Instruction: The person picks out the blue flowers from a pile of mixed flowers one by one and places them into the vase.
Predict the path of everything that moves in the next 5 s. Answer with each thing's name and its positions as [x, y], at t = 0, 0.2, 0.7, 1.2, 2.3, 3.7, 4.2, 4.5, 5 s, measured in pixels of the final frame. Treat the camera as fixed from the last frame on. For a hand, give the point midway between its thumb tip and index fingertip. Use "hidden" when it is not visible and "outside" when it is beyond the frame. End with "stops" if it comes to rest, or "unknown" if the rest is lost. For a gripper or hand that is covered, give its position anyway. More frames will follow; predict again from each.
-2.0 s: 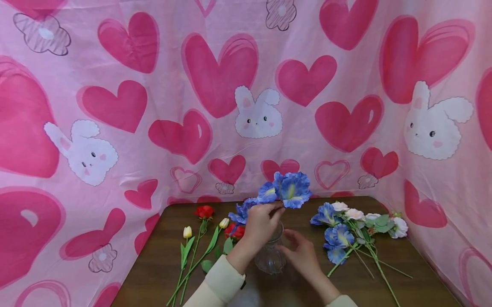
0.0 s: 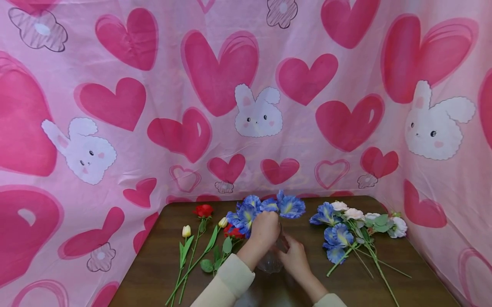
left hand: [277, 225] [277, 226] [276, 228] [276, 228] [243, 197] [261, 241] stops

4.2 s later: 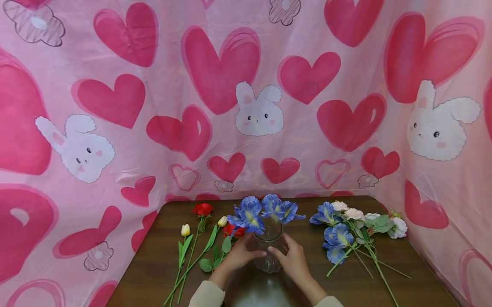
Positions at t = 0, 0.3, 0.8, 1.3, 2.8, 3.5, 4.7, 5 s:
right hand: [272, 242] [272, 242] [272, 242] [285, 238] [360, 261] [362, 269] [366, 264] [366, 262]

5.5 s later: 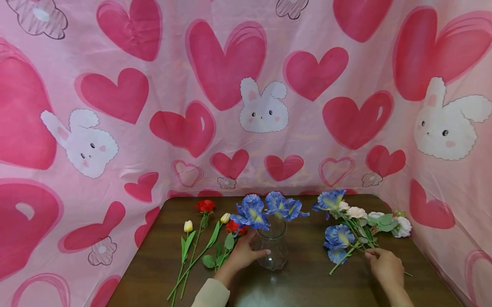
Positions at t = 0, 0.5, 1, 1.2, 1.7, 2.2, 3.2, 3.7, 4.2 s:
blue iris flower: [330, 202] [338, 191] [331, 184] [329, 181] [326, 173] [315, 166] [289, 166] [270, 175] [256, 187]
left hand: [266, 240] [266, 240] [266, 239] [266, 239] [265, 239] [265, 239] [264, 254] [273, 234] [267, 213]
right hand: [371, 256] [368, 251] [356, 245] [352, 242] [341, 234] [327, 231] [301, 236] [286, 246] [279, 255]

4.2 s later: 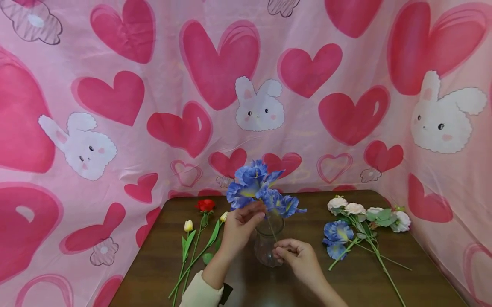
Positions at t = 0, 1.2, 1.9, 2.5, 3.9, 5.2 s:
blue iris flower: [253, 185] [255, 191] [249, 181] [267, 185] [295, 209] [287, 210]
left hand: [263, 211] [260, 208] [247, 201] [262, 201] [283, 226] [280, 228]
right hand: [277, 252] [273, 256] [285, 240] [278, 237] stops

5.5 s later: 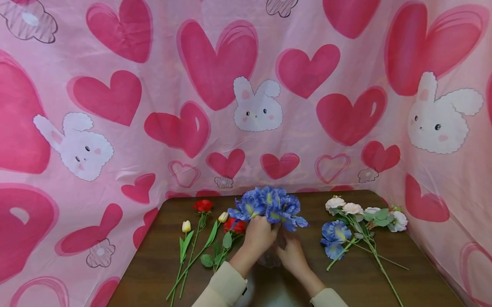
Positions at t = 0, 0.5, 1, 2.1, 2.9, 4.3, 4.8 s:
left hand: [278, 226] [277, 230] [275, 232] [263, 242] [264, 237] stops

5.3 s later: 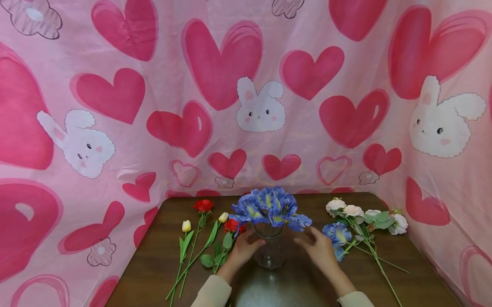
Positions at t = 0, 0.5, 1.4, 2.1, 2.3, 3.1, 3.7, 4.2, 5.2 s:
right hand: [301, 236] [355, 233] [379, 270] unknown

